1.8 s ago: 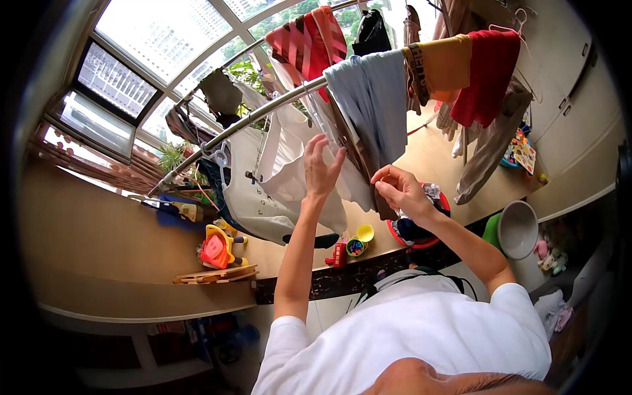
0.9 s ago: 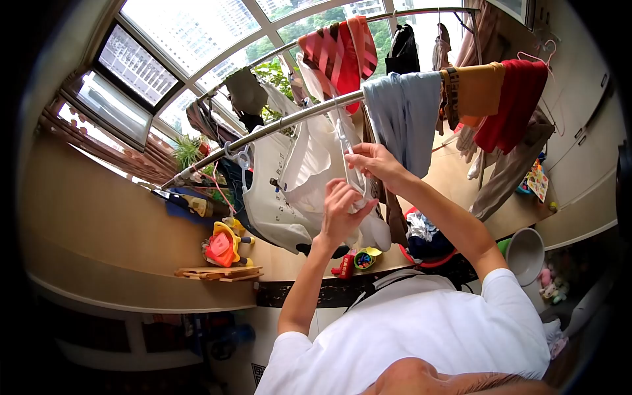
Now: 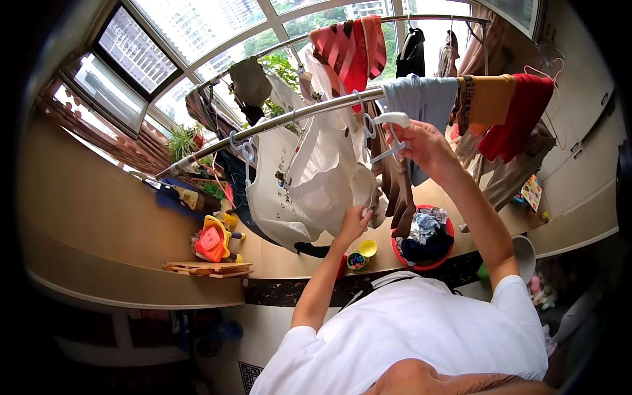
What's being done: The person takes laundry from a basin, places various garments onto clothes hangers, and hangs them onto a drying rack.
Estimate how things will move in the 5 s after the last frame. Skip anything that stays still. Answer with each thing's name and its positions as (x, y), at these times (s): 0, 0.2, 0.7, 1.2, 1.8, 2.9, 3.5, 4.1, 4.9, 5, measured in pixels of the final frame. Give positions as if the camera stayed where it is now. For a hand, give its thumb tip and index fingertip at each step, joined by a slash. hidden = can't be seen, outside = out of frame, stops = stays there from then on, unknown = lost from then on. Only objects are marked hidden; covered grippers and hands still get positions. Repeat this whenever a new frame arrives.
white garment with black lettering: (368, 197) (373, 235) (384, 250) (388, 212) (370, 258) (433, 298) (521, 386) hidden hidden hidden
brown garment: (398, 193) (398, 193) (395, 176) (408, 190) (402, 227) (454, 282) (540, 358) hidden hidden hidden
small pale blue hanger: (383, 133) (368, 136) stops
white plastic hanger: hidden hidden (397, 155) (390, 157) (375, 162) (381, 162) stops
left hand: (371, 211)/(361, 216) (377, 206)/(367, 214) (405, 195)/(400, 183) (383, 166)/(392, 184) (357, 216)/(371, 224) (369, 314)/(370, 307) (377, 335)/(376, 335) (364, 314)/(365, 313) (455, 322)/(449, 324) (456, 323)/(447, 326)
right hand: (405, 121)/(388, 127) (405, 143)/(405, 133) (403, 198)/(414, 193) (419, 222)/(428, 223) (411, 226)/(410, 222) (467, 310)/(467, 306) (542, 385)/(548, 379) (462, 283)/(459, 277) (447, 263)/(446, 264) (441, 266)/(441, 267)

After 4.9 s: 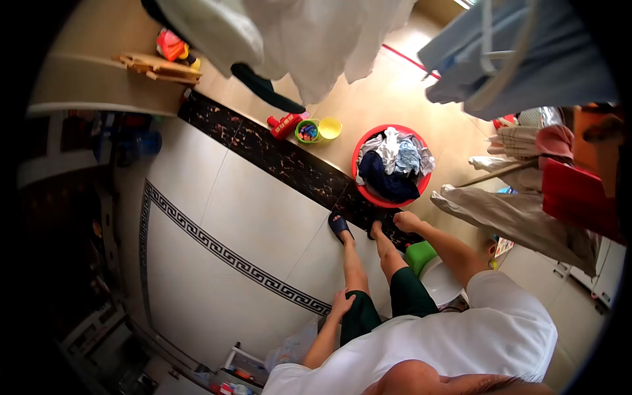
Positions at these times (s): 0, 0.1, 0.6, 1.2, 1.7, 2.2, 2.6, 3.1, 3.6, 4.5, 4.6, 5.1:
navy blue shirt: (387, 181) (387, 181) (382, 176) (382, 177) (385, 186) (374, 202) (349, 244) (377, 339) (285, 318) (358, 376) (357, 333) (371, 387)
left hand: (352, 291)/(346, 286) (353, 290)/(343, 283) (342, 335)/(343, 335) (350, 295)/(342, 299) (355, 299)/(345, 298) (318, 260)/(349, 247) (357, 315)/(355, 288) outside (290, 371)/(242, 325) (253, 371)/(246, 346) (237, 314)/(231, 293) outside
right hand: (396, 224)/(394, 223) (388, 218)/(386, 217) (375, 189)/(375, 176) (384, 194)/(384, 185) (399, 185)/(393, 186) (435, 275)/(420, 268) (426, 292)/(431, 269) (478, 358)/(497, 373) outside unknown

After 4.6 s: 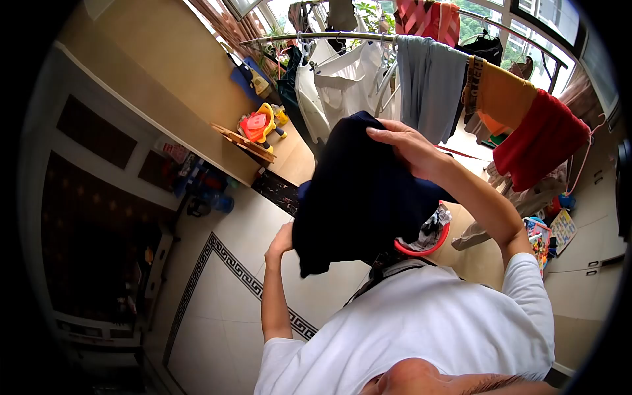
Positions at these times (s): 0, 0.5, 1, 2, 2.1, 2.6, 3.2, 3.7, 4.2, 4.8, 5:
white plastic hanger: (387, 91) (387, 91) (387, 91) (410, 145) (416, 181) (404, 220) (413, 224) (412, 177) (395, 157) stops
navy blue shirt: (360, 196) (362, 193) (340, 228) (335, 236) (334, 229) (351, 199) (381, 207) (398, 171) (398, 186) (393, 176) (391, 176)
left hand: (304, 229)/(304, 221) (350, 210)/(332, 186) (316, 195)/(323, 197) (316, 206)/(313, 200) (312, 198)/(309, 192) (320, 166)/(334, 164) (385, 215)/(386, 199) (344, 217)/(354, 198) (344, 223)/(352, 183) (331, 212)/(353, 177) (326, 211)/(348, 176)
right hand: (367, 127)/(354, 130) (338, 209)/(334, 183) (377, 153)/(369, 144) (415, 165)/(408, 160) (425, 221)/(424, 210) (427, 234)/(418, 225) (404, 199)/(399, 200) (421, 164)/(417, 150) (410, 138)/(411, 129) (419, 133)/(421, 122) (417, 134)/(422, 126)

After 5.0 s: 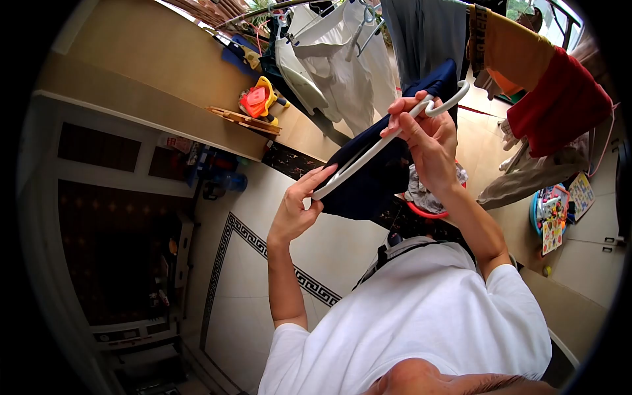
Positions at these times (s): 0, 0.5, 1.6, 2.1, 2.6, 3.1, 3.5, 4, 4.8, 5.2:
white plastic hanger: (390, 136) (375, 134) (369, 174) (354, 169) (351, 170) (355, 112) (432, 39) (491, 45) stops
navy blue shirt: (380, 163) (399, 139) (377, 193) (394, 188) (376, 185) (374, 146) (435, 83) (481, 109) (471, 101) (471, 101)
light blue garment: (427, 35) (427, 35) (427, 35) (427, 35) (431, 48) (504, 75) (534, 100) (518, 77) stops
mustard yellow garment with lettered band: (512, 47) (512, 47) (512, 47) (512, 47) (512, 47) (554, 82) (568, 66) (567, 78) (563, 82) (563, 82)
red garment: (560, 102) (560, 102) (560, 102) (560, 102) (560, 102) (562, 107) (569, 112) stops
left hand: (315, 203)/(333, 164) (312, 196)/(332, 161) (309, 208)/(307, 200) (327, 210)/(323, 214) (328, 222)/(323, 227) (340, 168)/(338, 172) (429, 86)/(425, 85) (495, 87)/(487, 83) (340, 76)/(335, 64) (348, 65)/(328, 47)
right hand: (405, 112)/(413, 99) (368, 139)/(378, 119) (452, 152)/(450, 139) (438, 120)/(432, 100) outside (530, 40)/(518, 19) (536, 59)/(529, 26) (538, 56)/(531, 26) (592, 160)/(607, 160) (555, 168)/(579, 170)

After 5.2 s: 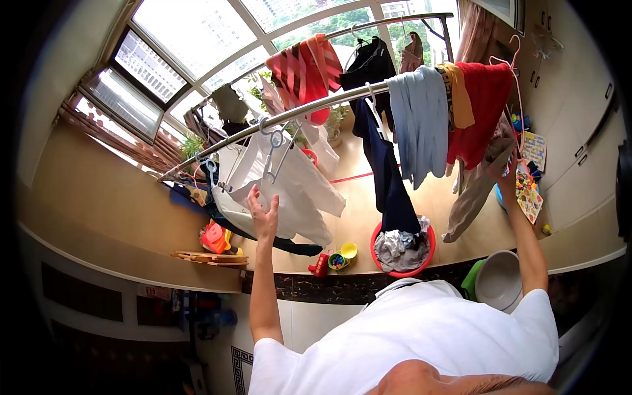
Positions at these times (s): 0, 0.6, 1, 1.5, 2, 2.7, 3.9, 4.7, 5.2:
pink wire hanger: (516, 94) (516, 94) (513, 93) (531, 163) (430, 304) (305, 388) hidden hidden hidden
beige trousers: (482, 183) (477, 188) (482, 183) (510, 189) (427, 251) (310, 354) outside outside outside
left hand: (276, 197)/(255, 186) (323, 213)/(321, 200) (374, 210)/(379, 202) (435, 263)/(432, 244) (364, 300)/(352, 293) (305, 387)/(291, 367) unknown
right hand: (490, 167)/(512, 148) (484, 181)/(495, 162) (514, 105)/(510, 102) (517, 194)/(514, 189) (383, 361)/(345, 337) outside (360, 339)/(358, 342) (340, 371)/(338, 368) (327, 394)/(318, 390)

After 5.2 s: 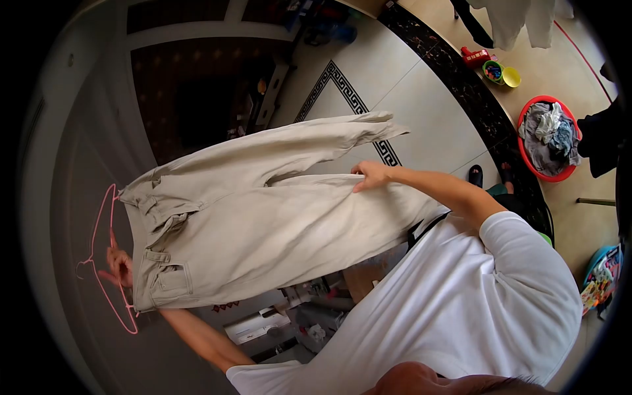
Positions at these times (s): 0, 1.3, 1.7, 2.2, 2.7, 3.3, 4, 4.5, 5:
pink wire hanger: (111, 260) (119, 255) (122, 258) (130, 262) (128, 261) (286, 216) (392, 257) (404, 262) (407, 266)
beige trousers: (257, 212) (236, 224) (237, 204) (252, 192) (249, 217) (315, 173) (422, 212) (429, 220) (438, 230)
left hand: (101, 271)/(113, 232) (124, 270)/(125, 242) (129, 275)/(127, 245) (132, 269)/(138, 271) (129, 258)/(135, 240) (269, 197)/(283, 184) (384, 241)/(387, 223) (372, 253)/(380, 250) (382, 243)/(383, 246)
right hand: (355, 192)/(352, 177) (386, 148)/(384, 132) (353, 117)/(343, 93) (352, 52)/(360, 58) (365, 52)/(363, 49) (347, 248)/(329, 216) (412, 269)/(412, 270) (434, 295)/(426, 288) (432, 306)/(427, 289)

